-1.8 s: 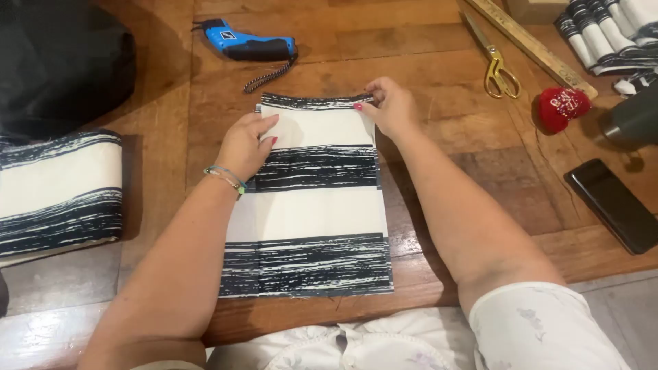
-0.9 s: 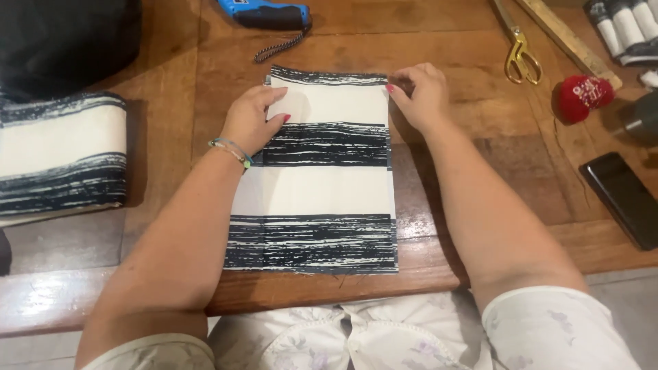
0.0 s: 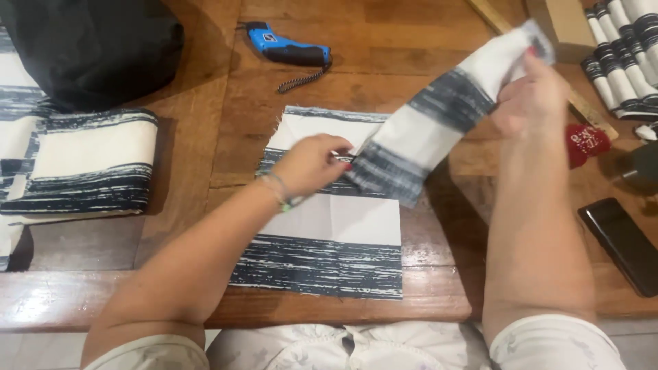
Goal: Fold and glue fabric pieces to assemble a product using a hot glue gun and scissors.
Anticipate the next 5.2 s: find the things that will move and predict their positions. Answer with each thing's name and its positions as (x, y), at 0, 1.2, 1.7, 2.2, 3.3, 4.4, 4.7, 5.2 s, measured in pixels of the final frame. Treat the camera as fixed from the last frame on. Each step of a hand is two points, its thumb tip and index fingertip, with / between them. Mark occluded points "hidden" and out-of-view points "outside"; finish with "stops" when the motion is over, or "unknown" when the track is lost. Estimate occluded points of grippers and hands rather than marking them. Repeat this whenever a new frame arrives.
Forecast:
narrow black-and-white striped fabric piece: (442, 118) (418, 214) (445, 173) (500, 144) (485, 167) (432, 164) (420, 157) (412, 161)
wide black-and-white striped fabric piece: (324, 206) (365, 150) (373, 123) (437, 154) (425, 199) (327, 186) (319, 179) (314, 192)
left hand: (348, 165)/(355, 155) (362, 87)/(360, 88) (333, 82)/(347, 32) (414, 146)/(406, 126) (430, 163)/(419, 148) (350, 74)/(343, 67) (350, 75)/(335, 66) (343, 69)/(320, 63)
right hand: (522, 54)/(507, 58) (449, 177)/(432, 165) (488, 97)/(495, 107) (517, 72)/(523, 60) (514, 100)/(518, 95) (574, 77)/(600, 64) (569, 72)/(594, 64) (560, 77)/(585, 68)

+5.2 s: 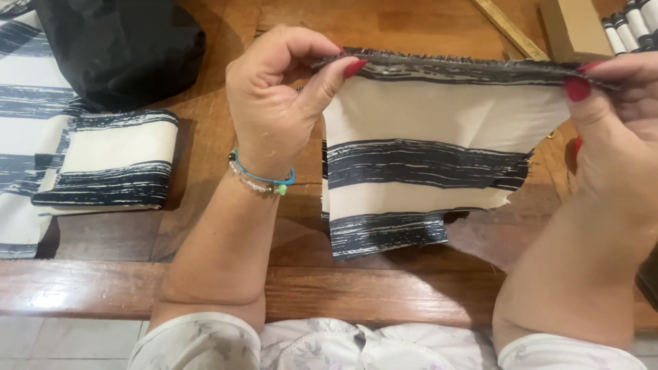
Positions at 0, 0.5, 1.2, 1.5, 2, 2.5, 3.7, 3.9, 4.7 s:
narrow black-and-white striped fabric piece: (422, 154) (450, 188) (379, 197) stops
wide black-and-white striped fabric piece: (326, 185) (395, 198) (451, 208) stops
left hand: (358, 62)/(337, 57) (317, 92)/(293, 84) (336, 106)/(330, 105) (336, 117)/(325, 87) (343, 136)/(341, 126) (319, 204)/(323, 202) (321, 202)/(316, 208) (318, 203)/(315, 209) (315, 203)/(316, 209)

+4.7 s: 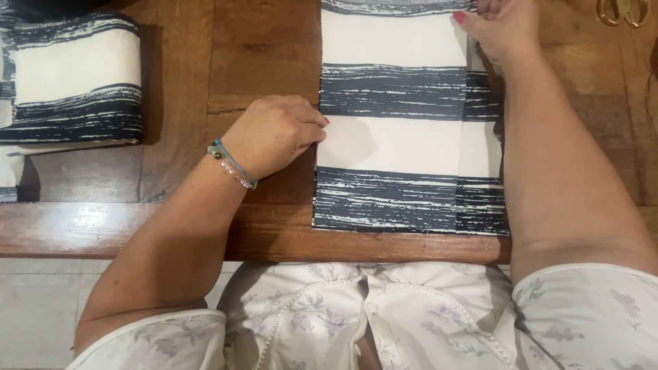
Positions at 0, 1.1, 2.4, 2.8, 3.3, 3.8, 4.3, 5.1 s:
left hand: (315, 132)/(317, 140) (320, 134)/(321, 137) (438, 173)/(444, 107) (439, 170)/(443, 107) (442, 148)/(444, 96) (381, 60)/(378, 23) (355, 15)/(357, 1) (352, 21)/(355, 17)
right hand: (454, 14)/(471, 10) (455, 14)/(465, 2) (462, 15)/outside (463, 14)/outside (457, 16)/outside (458, 16)/outside (469, 33)/(469, 12) (465, 39)/(474, 24)

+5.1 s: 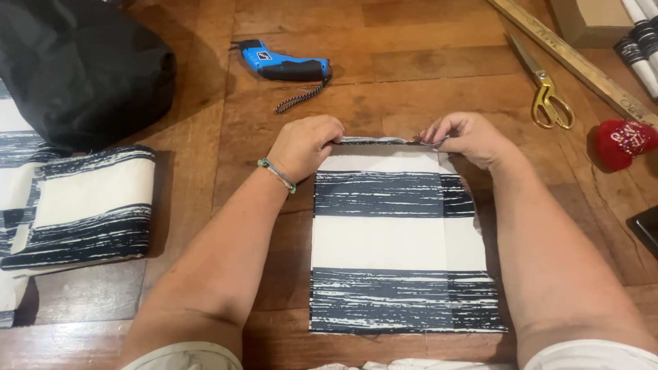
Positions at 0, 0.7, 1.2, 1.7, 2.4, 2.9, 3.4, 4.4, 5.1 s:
narrow black-and-white striped fabric piece: (378, 228) (378, 227) (380, 228) (381, 227) (380, 221) (383, 193) (423, 207) (401, 268) (379, 220)
wide black-and-white striped fabric piece: (464, 231) (464, 231) (465, 233) (465, 231) (464, 227) (466, 201) (530, 245) (528, 304) (456, 229)
left hand: (333, 143)/(336, 141) (330, 144)/(333, 142) (328, 141)/(331, 138) (331, 134)/(331, 133) (336, 128)/(337, 126) (313, 99)/(307, 95) (281, 133)/(270, 146) (293, 107)/(287, 111) (319, 120)/(321, 119)
right hand: (429, 151)/(434, 140) (429, 151)/(434, 141) (429, 150)/(435, 139) (430, 150)/(435, 139) (423, 136)/(432, 125) (456, 96)/(467, 82) (581, 152)/(602, 132) (527, 118)/(531, 111) (415, 123)/(421, 122)

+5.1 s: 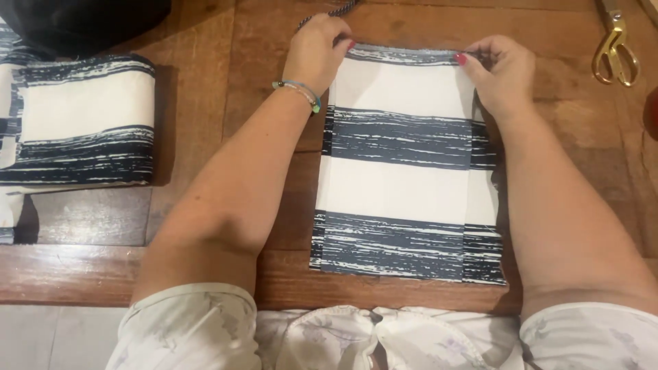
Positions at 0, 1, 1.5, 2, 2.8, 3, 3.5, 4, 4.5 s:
wide black-and-white striped fabric piece: (483, 180) (490, 182) (485, 201) (483, 179) (483, 179) (483, 179) (483, 179) (483, 179) (477, 195)
left hand: (348, 42)/(350, 40) (386, 93)/(364, 50) (399, 102)/(397, 63) (370, 103)/(363, 74) (369, 265)/(392, 217) (378, 211)/(391, 180) (443, 116)/(444, 85) (439, 123)/(443, 77) (395, 92)/(384, 51)
right hand: (458, 57)/(465, 56) (425, 99)/(440, 57) (408, 106)/(414, 64) (425, 114)/(426, 100) (421, 270)/(399, 221) (427, 279)/(413, 262) (362, 188)/(359, 147) (372, 318)/(341, 290) (421, 119)/(425, 79)

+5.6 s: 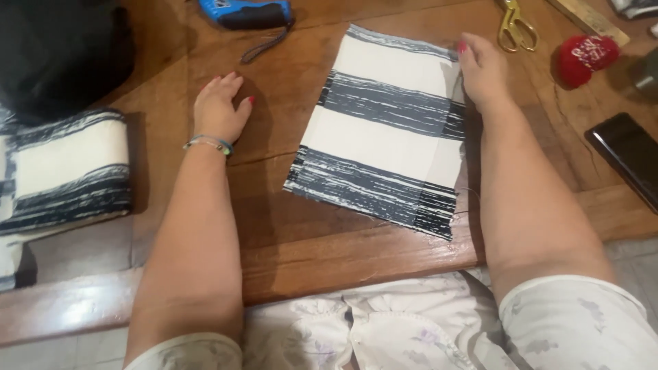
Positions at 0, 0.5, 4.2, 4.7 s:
narrow black-and-white striped fabric piece: (376, 125) (379, 125) (372, 123) (381, 112)
wide black-and-white striped fabric piece: (444, 152) (447, 148) (435, 152) (418, 166)
left hand: (247, 100)/(241, 78) (249, 93)/(244, 72) (351, 192)/(356, 189) (366, 180)/(365, 181)
right hand: (465, 48)/(463, 35) (502, 22)/(480, 28) (452, 53)/(463, 46) (457, 45)/(450, 45)

